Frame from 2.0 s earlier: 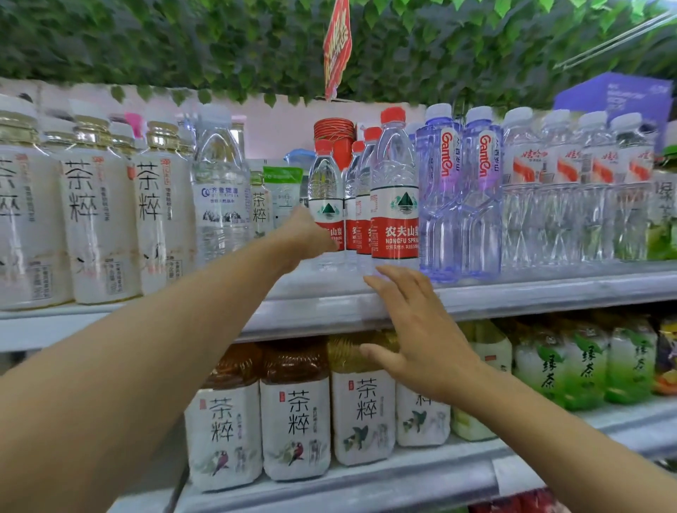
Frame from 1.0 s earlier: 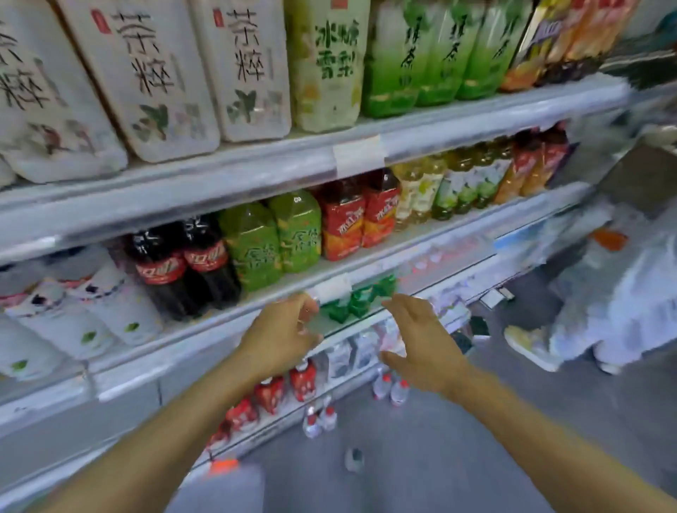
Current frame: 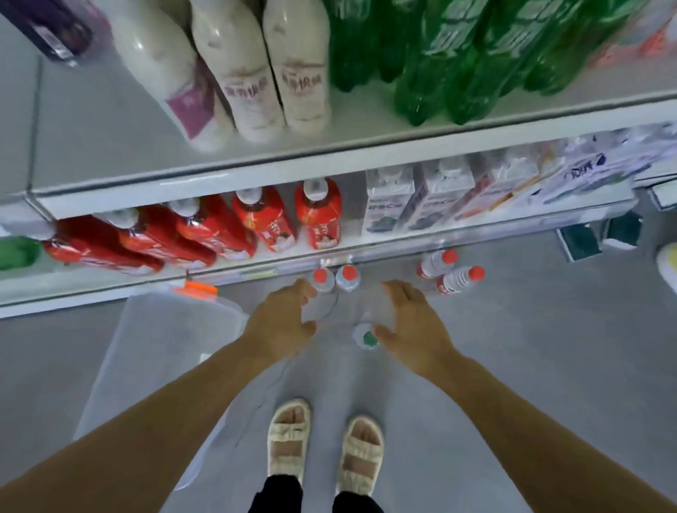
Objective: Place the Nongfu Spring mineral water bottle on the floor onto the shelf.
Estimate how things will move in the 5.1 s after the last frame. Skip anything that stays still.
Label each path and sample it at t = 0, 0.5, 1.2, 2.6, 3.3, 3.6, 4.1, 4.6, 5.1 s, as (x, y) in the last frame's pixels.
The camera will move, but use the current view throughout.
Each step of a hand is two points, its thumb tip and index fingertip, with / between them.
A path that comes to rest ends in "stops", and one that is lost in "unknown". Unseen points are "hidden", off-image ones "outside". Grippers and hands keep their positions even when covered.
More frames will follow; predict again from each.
red-capped Nongfu Spring water bottle: (348, 277) (346, 277) (374, 279) hidden hidden hidden hidden hidden hidden
left hand: (314, 322)/(313, 294) (318, 305)/(311, 286) (331, 310)/(327, 284) unknown
right hand: (374, 322)/(383, 283) (345, 285)/(353, 258) (375, 273)/(382, 262) unknown

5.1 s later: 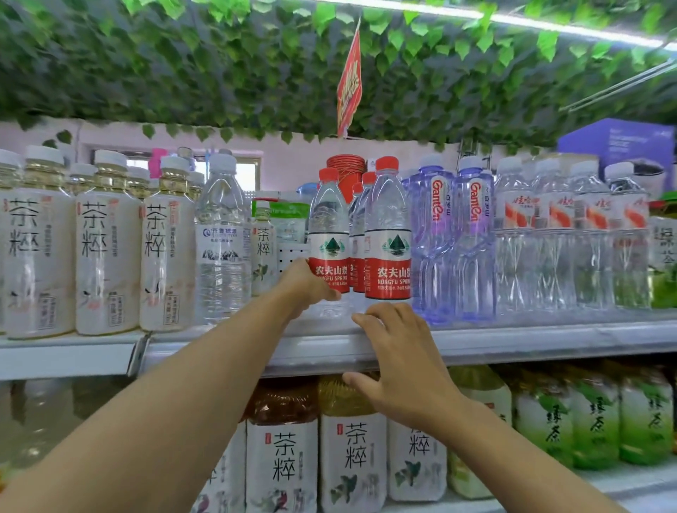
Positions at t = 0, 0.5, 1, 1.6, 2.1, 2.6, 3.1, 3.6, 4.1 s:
left hand: (342, 299)/(333, 278) (346, 294)/(331, 272) (346, 297)/(332, 275) (372, 349)/(359, 322) outside outside outside outside outside
right hand: (335, 369)/(347, 310) (335, 367)/(347, 310) (338, 368)/(347, 308) (381, 488)/(400, 400) outside outside outside outside outside

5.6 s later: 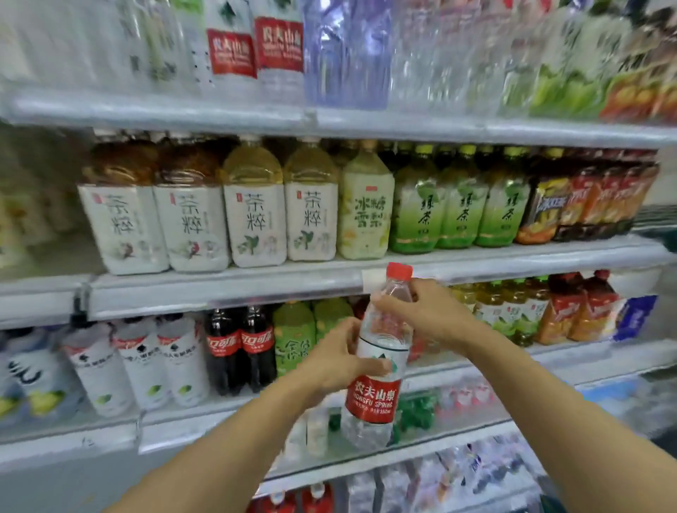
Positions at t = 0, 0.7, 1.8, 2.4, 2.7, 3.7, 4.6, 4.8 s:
red-capped Nongfu Spring water bottle: (379, 358) (217, 104) (190, 7) (188, 9) (182, 14) (184, 20) (187, 51) (187, 51)
left hand: (390, 368)/(379, 336) (234, 96)/(208, 80) (202, 1)/(185, 5) (213, 72)/(168, 36) (200, 73)/(157, 38) (205, 80)/(167, 58) (306, 258)/(306, 239) (331, 342)/(331, 322)
right hand: (370, 293)/(379, 303) (268, 102)/(281, 75) (234, 75)/(251, 39) (232, 76)/(250, 41) (227, 77)/(246, 43) (229, 83)/(245, 48) (311, 272)/(333, 237) (345, 355)/(369, 318)

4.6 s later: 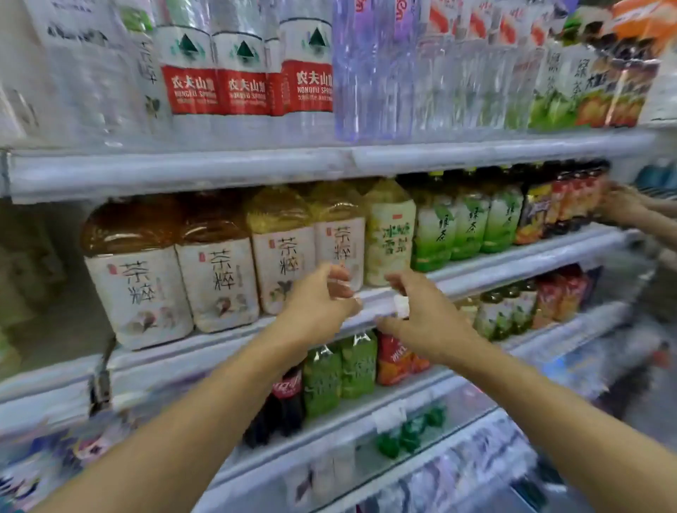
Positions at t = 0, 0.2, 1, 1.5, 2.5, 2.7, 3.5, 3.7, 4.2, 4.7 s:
red-capped Nongfu Spring water bottle: hidden outside outside outside outside outside (510, 482) (514, 449) (507, 374) (397, 268)
left hand: (362, 297)/(354, 275) (391, 376)/(384, 355) outside outside outside outside (522, 505)/(497, 477) (530, 468)/(500, 439) (510, 385)/(480, 357) (408, 266)/(379, 250)
right hand: (370, 311)/(379, 269) (410, 388)/(420, 342) outside/(533, 504) outside outside outside (495, 453)/(494, 441) (496, 416)/(493, 400) (483, 335)/(478, 321) (417, 192)/(396, 187)

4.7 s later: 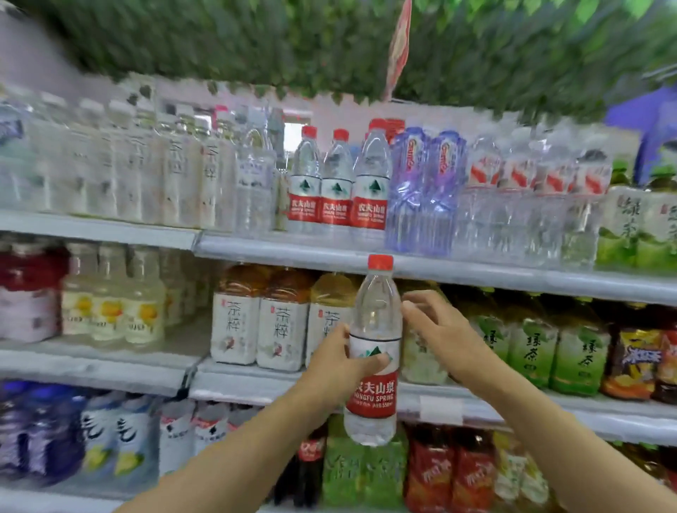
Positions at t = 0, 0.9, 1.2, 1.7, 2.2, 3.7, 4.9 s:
red-capped Nongfu Spring water bottle: (374, 350) (312, 162) (325, 176) (327, 179) (329, 179) (275, 167) (275, 167)
clear water bottle with white cap and white label: (255, 172) (255, 172) (255, 172) (255, 172) (255, 172) (255, 172) (265, 184)
left hand: (389, 354)/(373, 335) (336, 170)/(327, 170) (346, 183)/(337, 183) (345, 203)/(332, 192) (345, 227)/(332, 206) (231, 202)/(218, 171) (229, 230)/(218, 203)
right hand: (399, 298)/(396, 293) (334, 250)/(350, 219) (331, 250)/(351, 215) (334, 251)/(351, 215) (335, 250)/(354, 215) (245, 209)/(278, 182) (253, 222)/(279, 212)

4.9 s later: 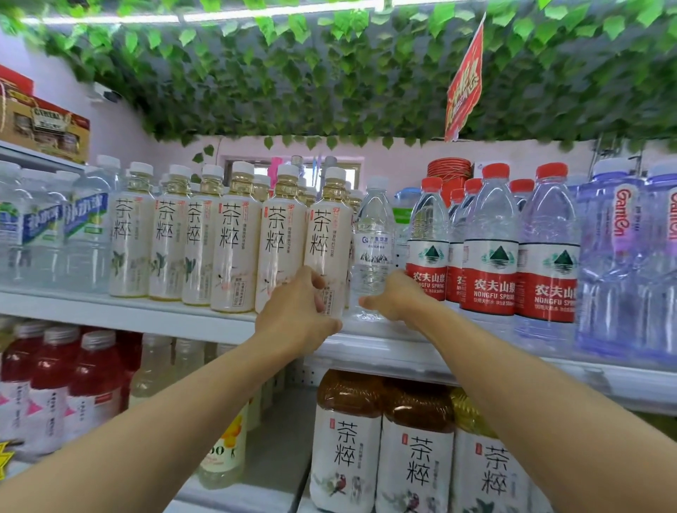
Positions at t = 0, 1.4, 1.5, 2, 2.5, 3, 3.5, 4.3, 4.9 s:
red-capped Nongfu Spring water bottle: (428, 248) (428, 255) (428, 255) (428, 257) (426, 266) (426, 266) (426, 266) hidden hidden
left hand: (344, 321)/(328, 283) (368, 282)/(352, 244) (370, 284)/(354, 246) (374, 292)/(358, 253) (380, 296)/(363, 256) (439, 385)/(422, 337) outside outside outside
right hand: (359, 299)/(387, 282) (420, 209)/(432, 171) (417, 215)/(429, 173) (414, 223)/(427, 180) (404, 220)/(428, 174) (444, 343)/(470, 289) outside unknown

